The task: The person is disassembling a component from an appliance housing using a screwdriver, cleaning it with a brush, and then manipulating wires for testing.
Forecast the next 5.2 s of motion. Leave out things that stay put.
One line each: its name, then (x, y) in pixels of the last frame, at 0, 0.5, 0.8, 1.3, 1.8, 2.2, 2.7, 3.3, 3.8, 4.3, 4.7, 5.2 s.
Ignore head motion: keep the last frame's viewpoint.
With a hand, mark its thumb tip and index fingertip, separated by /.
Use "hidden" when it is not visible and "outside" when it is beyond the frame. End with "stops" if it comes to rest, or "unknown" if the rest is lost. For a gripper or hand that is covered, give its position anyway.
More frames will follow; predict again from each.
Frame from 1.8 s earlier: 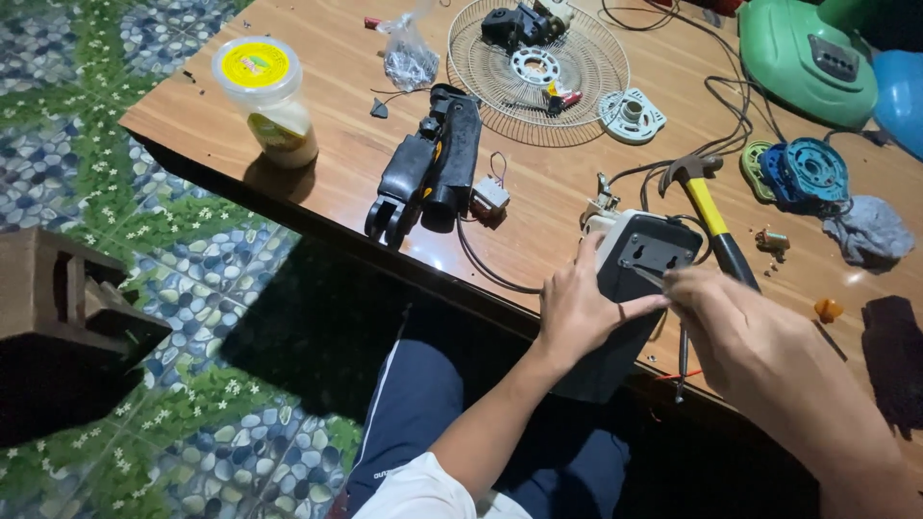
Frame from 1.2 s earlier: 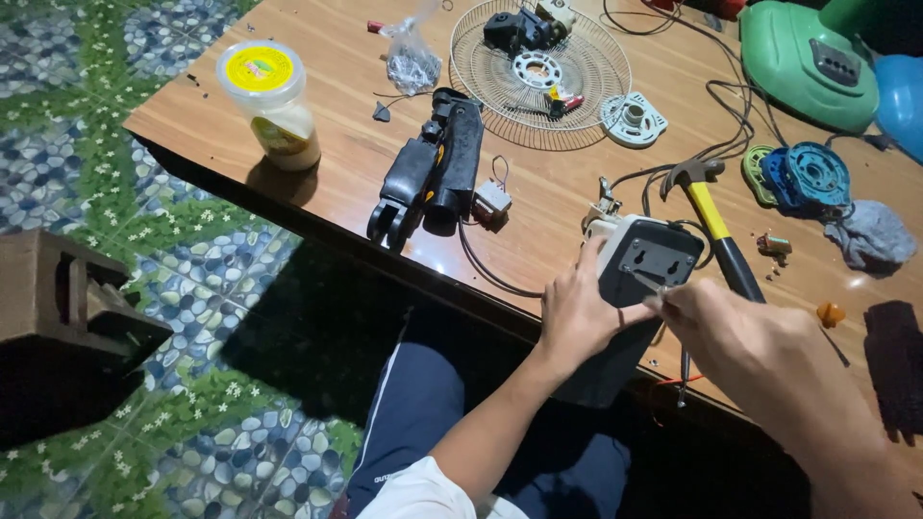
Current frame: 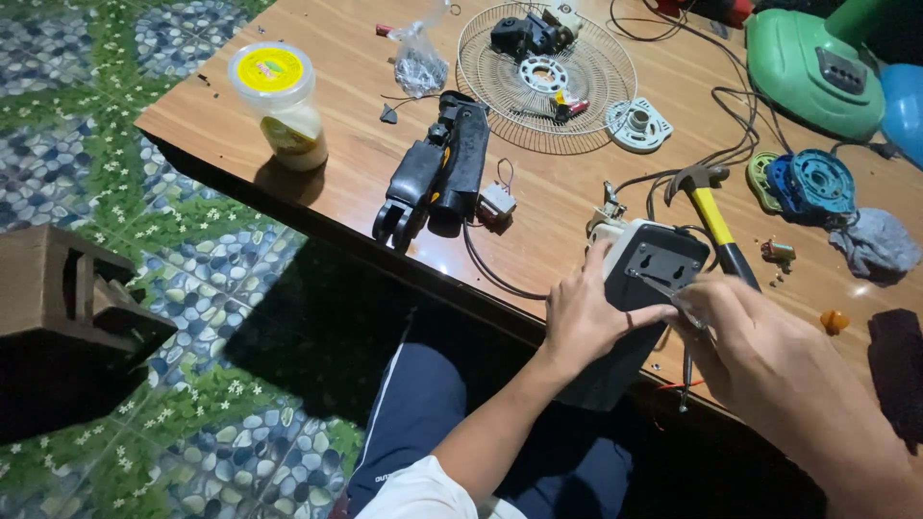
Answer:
right hand: (683, 333)/(690, 303) (692, 319)/(698, 301) (682, 324)/(698, 282) (689, 326)/(684, 311) (687, 322)/(690, 314) (676, 321)/(690, 304) (670, 312)/(683, 285) (685, 326)/(687, 296) (703, 330)/(692, 316) (697, 338)/(690, 315) stops

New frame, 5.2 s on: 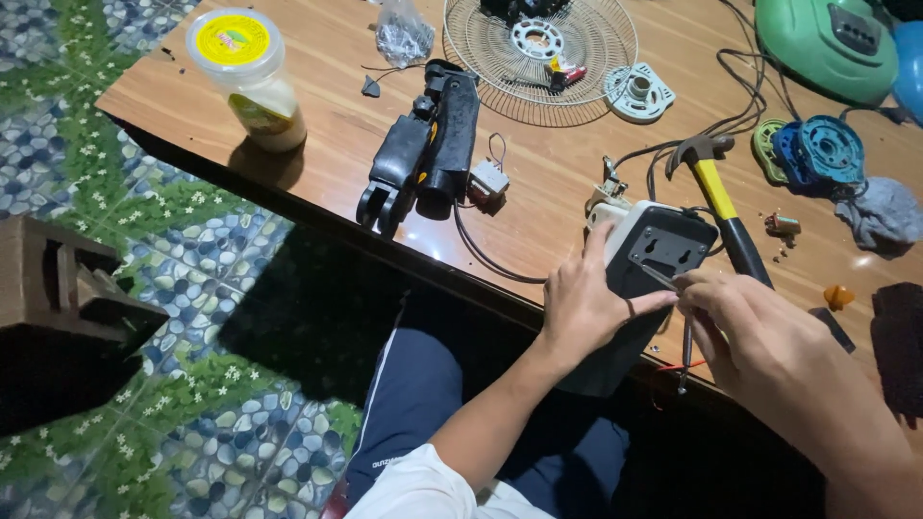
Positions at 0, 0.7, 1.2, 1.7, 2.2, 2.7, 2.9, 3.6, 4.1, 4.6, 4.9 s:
right hand: (694, 325)/(689, 303) (701, 323)/(691, 294) (693, 327)/(672, 282) (692, 321)/(686, 306) (693, 323)/(666, 302) (658, 322)/(672, 290) (673, 315)/(679, 296) (666, 314)/(668, 278) (666, 333)/(690, 324) (664, 321)/(716, 329) (684, 330)/(703, 316)

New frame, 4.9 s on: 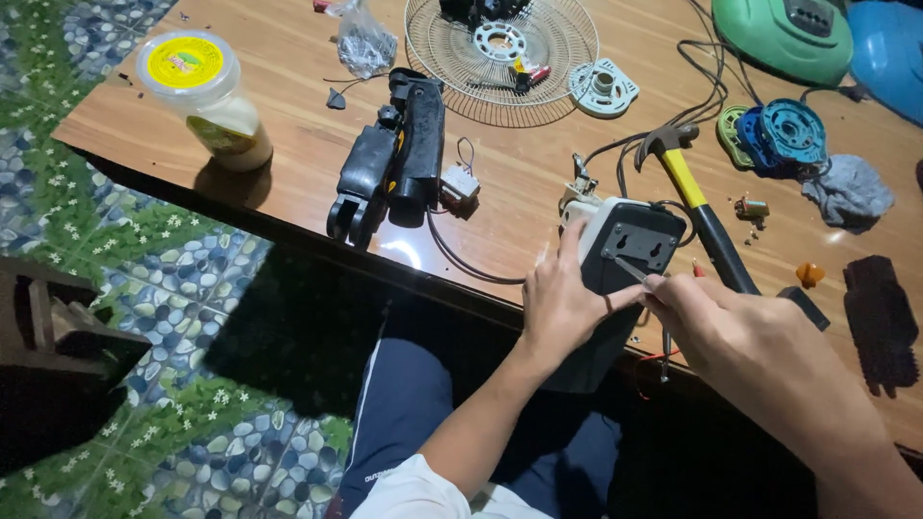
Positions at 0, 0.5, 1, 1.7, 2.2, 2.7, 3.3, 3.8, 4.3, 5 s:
clear-handled screwdriver: (646, 280) (648, 276) (648, 280) (650, 287) (663, 286) (713, 318) (688, 299) (685, 290) (685, 289) (681, 283)
right hand: (655, 316)/(672, 301) (658, 308)/(677, 302) (659, 316)/(676, 303) (658, 315)/(675, 307) (660, 313)/(668, 292) (709, 342)/(727, 319) (683, 327)/(694, 300) (679, 318)/(691, 287) (690, 322)/(694, 294) (688, 321)/(687, 287)

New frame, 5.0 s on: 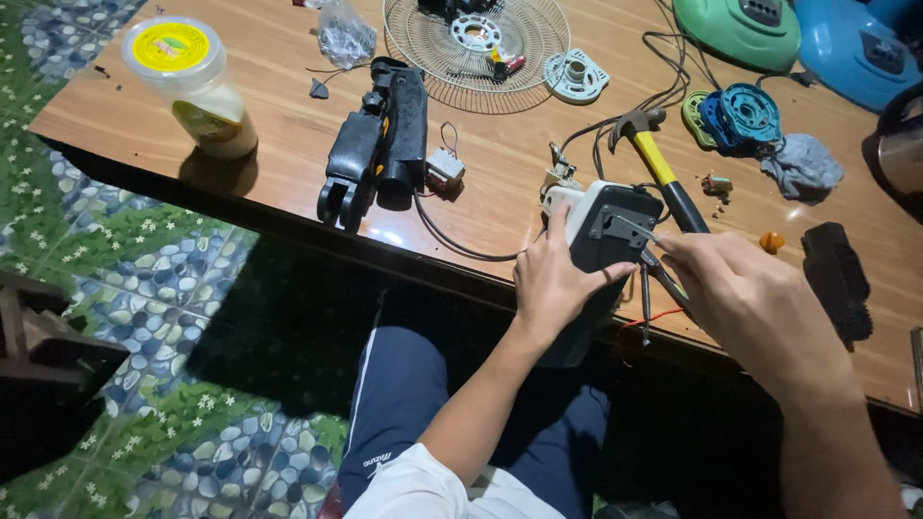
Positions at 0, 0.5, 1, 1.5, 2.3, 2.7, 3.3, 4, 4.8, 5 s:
black and white fan base housing: (597, 271) (597, 268) (596, 266) (600, 265) (600, 270) (597, 270) (536, 275) (539, 256) (555, 262) (557, 259)
clear-handled screwdriver: (659, 241) (650, 227) (641, 219) (654, 223) (699, 257) (703, 262) (712, 261) (703, 275) (693, 257) (693, 257)
small paintbrush: (668, 284) (668, 284) (668, 284) (668, 284) (668, 284) (668, 284) (668, 284) (691, 255) (623, 304) (600, 321)
left hand: (634, 262)/(565, 200) (635, 262)/(566, 199) (633, 258)/(567, 198) (637, 263)/(570, 198) (634, 267)/(570, 196) (634, 268)/(569, 196) (570, 268)/(505, 202) (551, 234)/(497, 186) (565, 239)/(524, 188) (567, 238)/(524, 186)
right hand: (667, 276)/(665, 243) (675, 267)/(682, 240) (661, 240)/(675, 239) (671, 250)/(689, 232) (716, 284)/(725, 272) (709, 279)/(719, 269) (714, 282)/(721, 271) (689, 275)/(695, 269) (567, 491)/(548, 479) (603, 360)/(609, 349)

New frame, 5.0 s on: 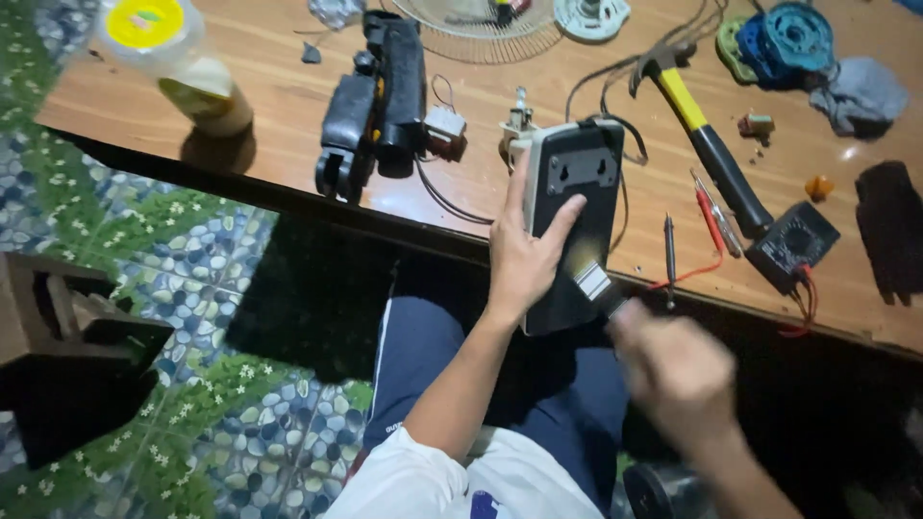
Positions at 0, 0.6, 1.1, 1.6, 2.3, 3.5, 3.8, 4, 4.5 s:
black and white fan base housing: (567, 223) (571, 232) (582, 246) (583, 250) (585, 247) (487, 113) (400, 58) (383, 43) (313, 48)
small paintbrush: (603, 293) (678, 257) (687, 205) (589, 292) (606, 329) (624, 333) (615, 350) stops
left hand: (577, 200)/(530, 145) (595, 224)/(517, 149) (609, 241)/(541, 169) (580, 287)/(542, 191) (584, 215)/(552, 165) (479, 87)/(410, 29) outside/(356, 4) outside outside
right hand: (620, 329)/(626, 317) (700, 287)/(712, 268) (703, 227)/(722, 220) (618, 342)/(608, 322) (627, 370)/(622, 352) (640, 351)/(645, 343) (625, 366)/(629, 357) (625, 367)/(628, 361) (631, 368)/(634, 356)

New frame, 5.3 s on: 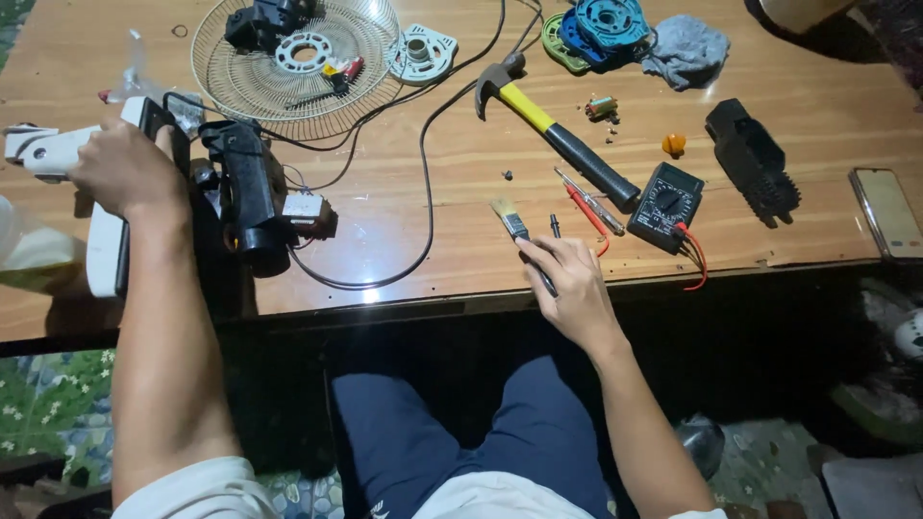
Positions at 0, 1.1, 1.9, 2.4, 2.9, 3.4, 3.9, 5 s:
black and white fan base housing: (127, 195) (120, 218) (128, 210) stops
black plastic fan neck cover: (751, 160) (751, 160) (749, 162) (725, 160) (730, 150) (689, 153) hidden hidden
small red and yellow part: (345, 71) (345, 71) (345, 71) (345, 71) (345, 71) (345, 71) (336, 72) (305, 46)
left hand: (170, 128)/(122, 145) (202, 121)/(122, 88) (422, 327)/(430, 347) (417, 365)/(406, 383) (384, 373)/(335, 380) (393, 370)/(346, 381) (385, 366)/(339, 381) (345, 376)/(289, 392)
right hand: (528, 271)/(520, 240) (553, 278)/(556, 254) (753, 199)/(785, 173) (742, 214)/(772, 179) (749, 166)/(791, 145) (485, 136)/(483, 90) (326, 81)/(321, 60) (284, 46)/(282, 35)

